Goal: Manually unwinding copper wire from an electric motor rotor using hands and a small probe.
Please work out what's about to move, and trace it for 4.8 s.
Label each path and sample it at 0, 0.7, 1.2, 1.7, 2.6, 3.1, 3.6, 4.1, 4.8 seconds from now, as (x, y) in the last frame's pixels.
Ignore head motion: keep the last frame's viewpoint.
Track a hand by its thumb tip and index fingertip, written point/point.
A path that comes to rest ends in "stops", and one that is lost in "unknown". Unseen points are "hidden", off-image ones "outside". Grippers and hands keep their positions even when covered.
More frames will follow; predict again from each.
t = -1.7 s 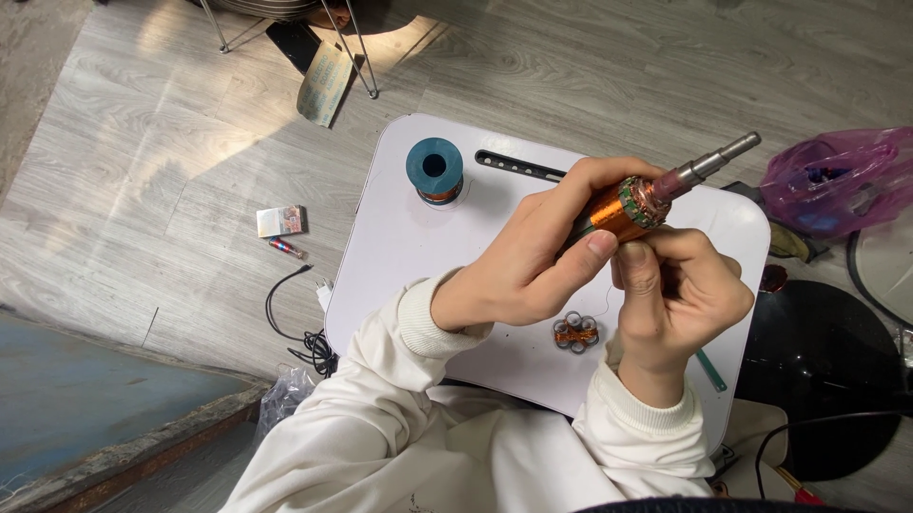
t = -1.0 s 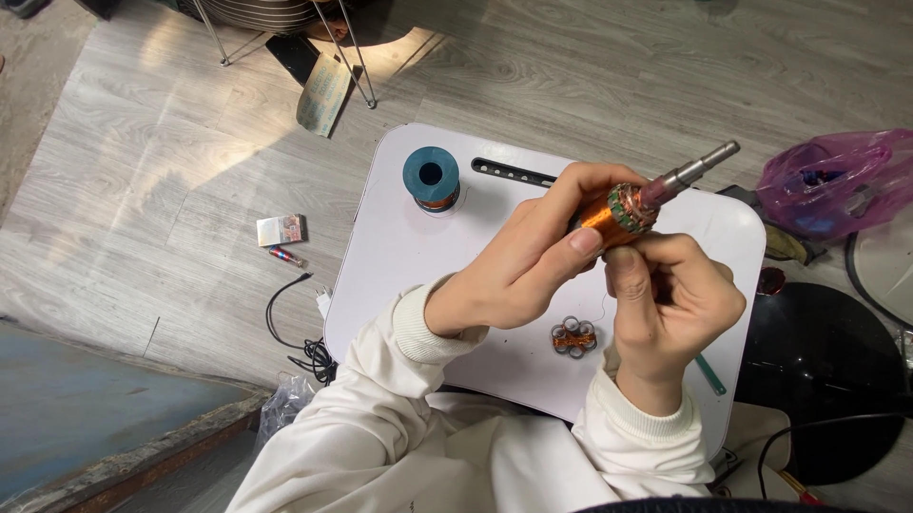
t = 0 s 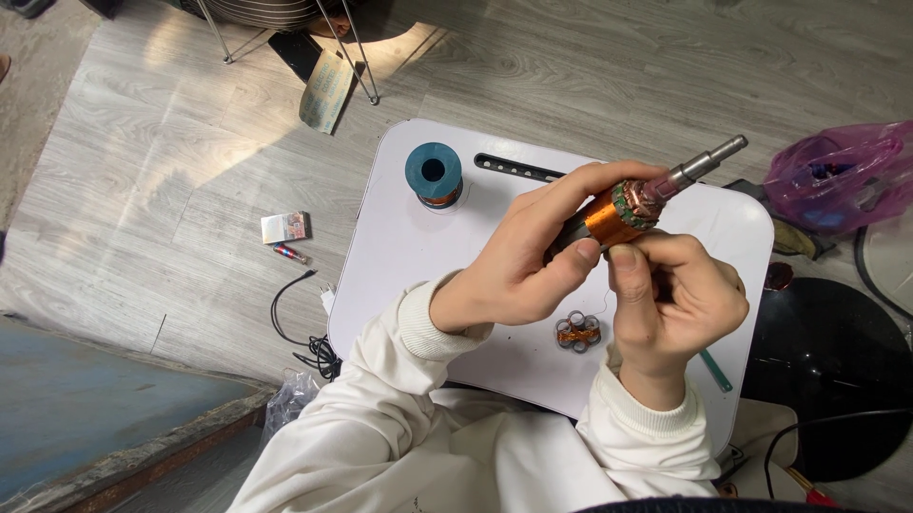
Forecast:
left hand: (597, 236)/(652, 170) (601, 250)/(646, 180) (601, 249)/(639, 186) (598, 243)/(637, 172) (598, 238)/(646, 163) (596, 237)/(636, 167) (593, 244)/(636, 166) (620, 247)/(644, 164) (626, 241)/(632, 169)
right hand: (627, 241)/(624, 261) (628, 250)/(625, 264) (622, 249)/(621, 266) (624, 244)/(622, 261) (624, 237)/(626, 254) (623, 241)/(619, 248) (624, 240)/(620, 250) (624, 237)/(619, 249) (654, 254)/(738, 179)

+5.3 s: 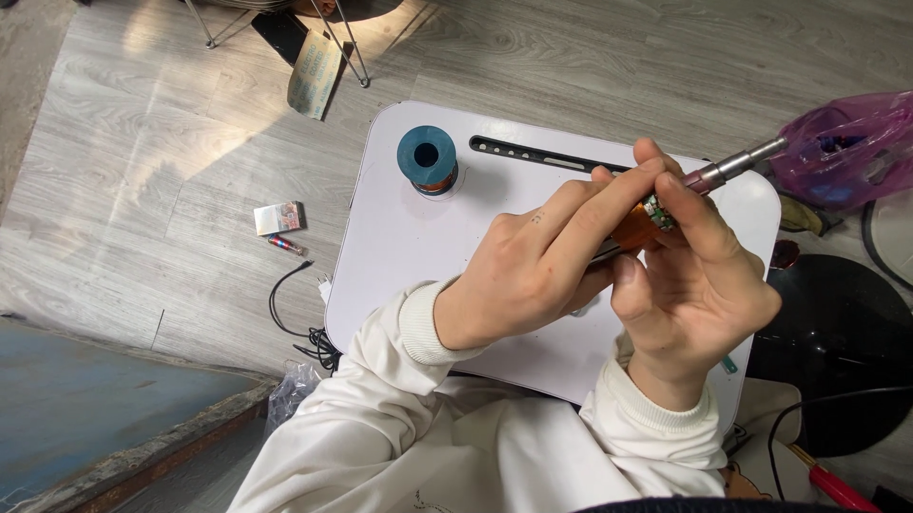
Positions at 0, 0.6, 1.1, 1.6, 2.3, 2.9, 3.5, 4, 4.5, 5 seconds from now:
copper-wound motor rotor with steel shaft: (643, 219) (644, 230) (641, 236) (640, 236) (643, 243) (645, 245) (646, 244) (634, 224) (634, 232) (624, 226)
left hand: (615, 215)/(636, 169) (607, 224)/(638, 180) (607, 228)/(642, 184) (611, 232)/(644, 184) (620, 247)/(648, 194) (620, 246)/(659, 199) (622, 247)/(662, 198) (609, 228)/(639, 174) (612, 228)/(645, 186) (599, 224)/(631, 180)
right hand: (620, 249)/(665, 180) (631, 252)/(668, 184) (626, 268)/(666, 193) (630, 260)/(667, 194) (622, 281)/(671, 216) (625, 279)/(673, 219) (618, 281)/(673, 224) (623, 249)/(678, 193) (618, 266)/(667, 203) (632, 255)/(661, 203)

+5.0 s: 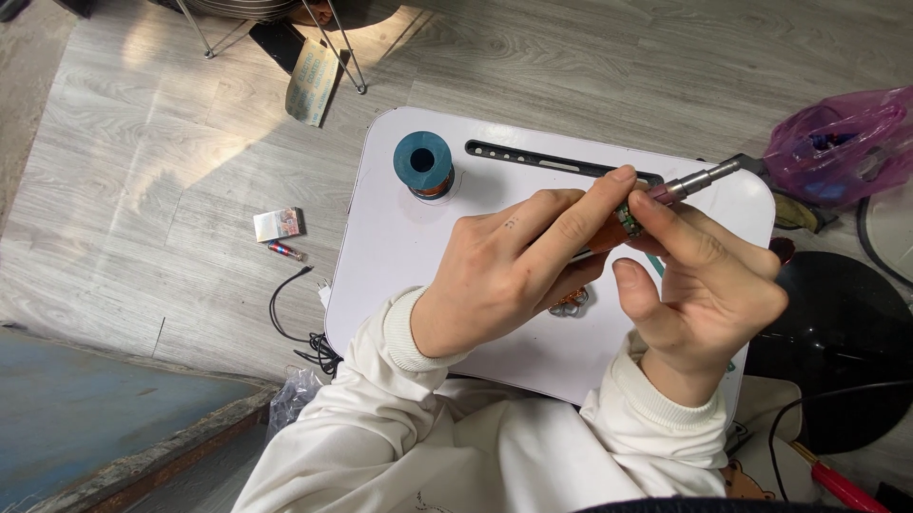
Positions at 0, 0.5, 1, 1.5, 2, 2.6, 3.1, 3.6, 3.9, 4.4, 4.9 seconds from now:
copper-wound motor rotor with steel shaft: (613, 225) (617, 226) (615, 230) (629, 231) (624, 232) (624, 223) (579, 205) (597, 174) (608, 180) (606, 191) (618, 192)
left hand: (590, 223)/(618, 180) (607, 239)/(621, 180) (602, 237)/(623, 187) (594, 215)/(652, 195) (605, 233)/(640, 193) (589, 211)/(633, 176) (593, 221)/(607, 152) (605, 202)/(621, 127) (597, 187)/(640, 116) (588, 230)/(646, 128) (588, 228)/(636, 122)
right hand: (623, 253)/(649, 202) (611, 253)/(640, 200) (609, 261)/(643, 221) (624, 262)/(665, 232) (603, 259)/(663, 215) (654, 253)/(692, 179) (631, 226)/(631, 181) (603, 211)/(610, 215) (613, 206)/(617, 216) (612, 219)/(612, 227) (626, 227)/(636, 232)

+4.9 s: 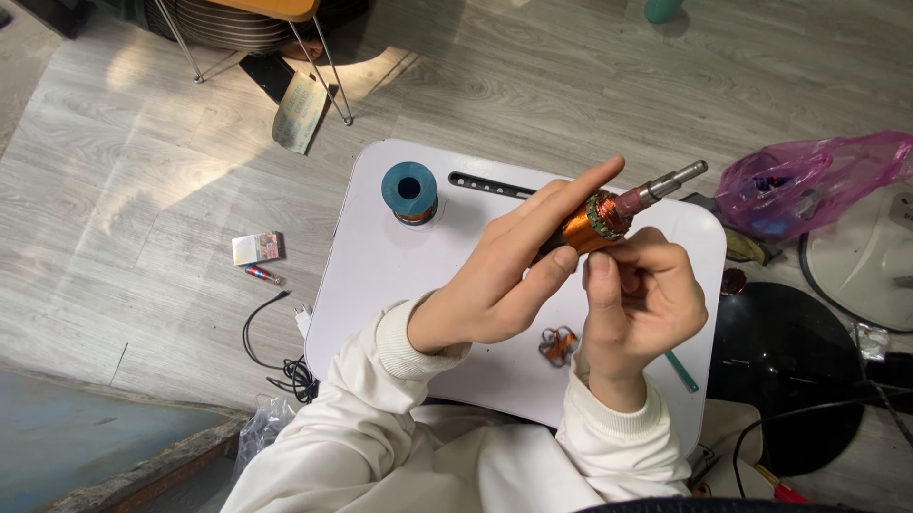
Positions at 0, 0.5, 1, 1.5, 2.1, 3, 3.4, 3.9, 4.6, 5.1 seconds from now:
copper-wound motor rotor with steel shaft: (595, 222) (581, 232) (574, 237) (577, 234) (595, 229) (594, 232) (604, 229) (587, 230) (575, 218) (595, 242)
left hand: (571, 251)/(608, 164) (570, 260)/(603, 193) (571, 266)/(596, 197) (567, 267)/(596, 201) (569, 256)/(610, 186) (582, 269)/(610, 177) (575, 252)/(610, 175) (593, 265)/(610, 183) (575, 247)/(578, 189) (566, 262)/(594, 209)
right hand: (602, 254)/(610, 259) (592, 263)/(599, 270) (589, 263)/(593, 267) (591, 260)/(597, 261) (596, 260)/(600, 262) (602, 259)/(604, 258) (603, 261)/(607, 263) (596, 260)/(593, 259) (586, 241)/(595, 224) (594, 273)/(630, 231)

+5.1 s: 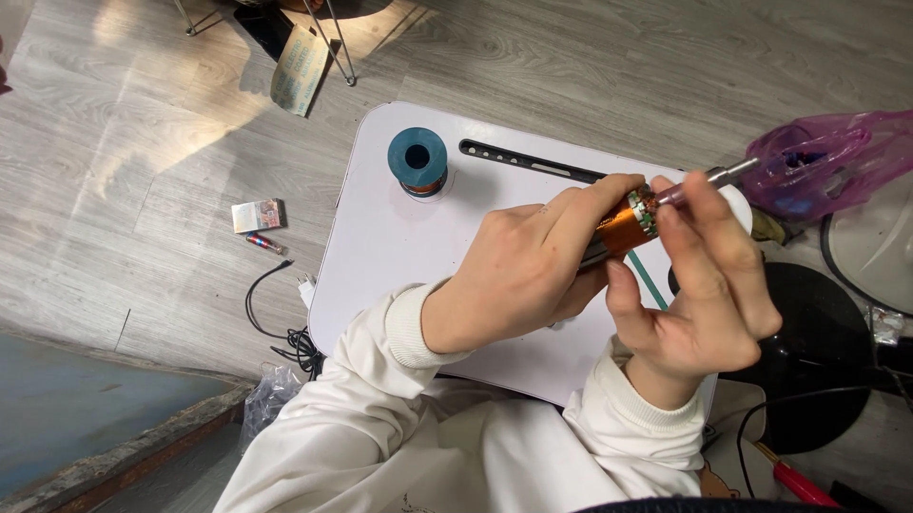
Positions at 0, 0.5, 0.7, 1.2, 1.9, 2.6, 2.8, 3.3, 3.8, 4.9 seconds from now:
copper-wound motor rotor with steel shaft: (628, 222) (626, 238) (626, 238) (628, 240) (630, 234) (605, 192) (612, 196) (635, 200) (653, 191) (622, 203)
left hand: (591, 243)/(629, 186) (596, 243)/(628, 195) (600, 243)/(627, 195) (608, 229)/(634, 190) (610, 253)/(631, 189) (620, 231)/(628, 155) (624, 231)/(636, 160) (627, 237)/(657, 154) (636, 223)/(669, 147) (596, 225)/(653, 163)
right hand: (626, 258)/(672, 212) (622, 276)/(654, 228) (620, 279)/(654, 228) (621, 279)/(661, 231) (636, 265)/(708, 222) (613, 228)/(635, 211) (620, 224)/(637, 220) (652, 229)/(659, 226) (659, 226)/(671, 223) (628, 236)/(639, 231)

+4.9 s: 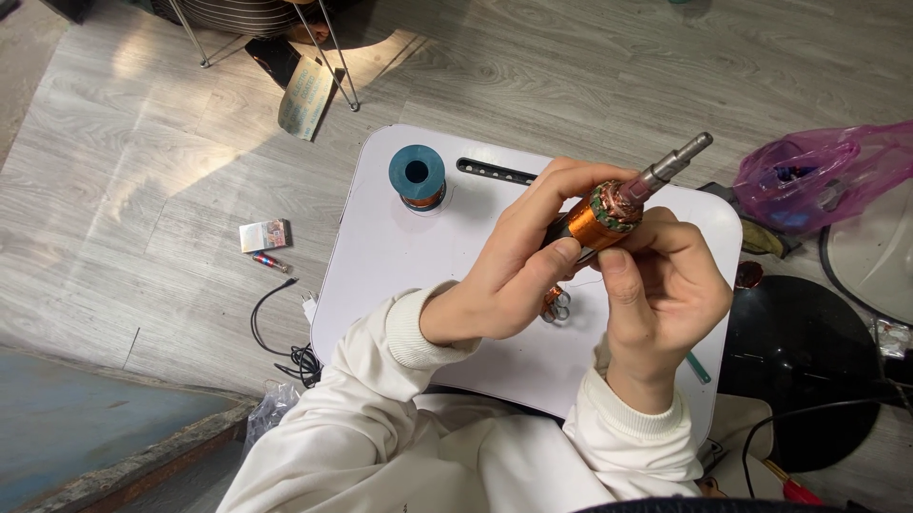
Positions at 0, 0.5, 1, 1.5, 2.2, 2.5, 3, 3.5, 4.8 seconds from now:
left hand: (577, 237)/(629, 178) (588, 251)/(621, 188) (594, 250)/(626, 164) (584, 249)/(630, 176) (598, 243)/(632, 167) (586, 234)/(630, 167) (589, 231)/(636, 175) (603, 257)/(628, 176) (597, 253)/(621, 165)

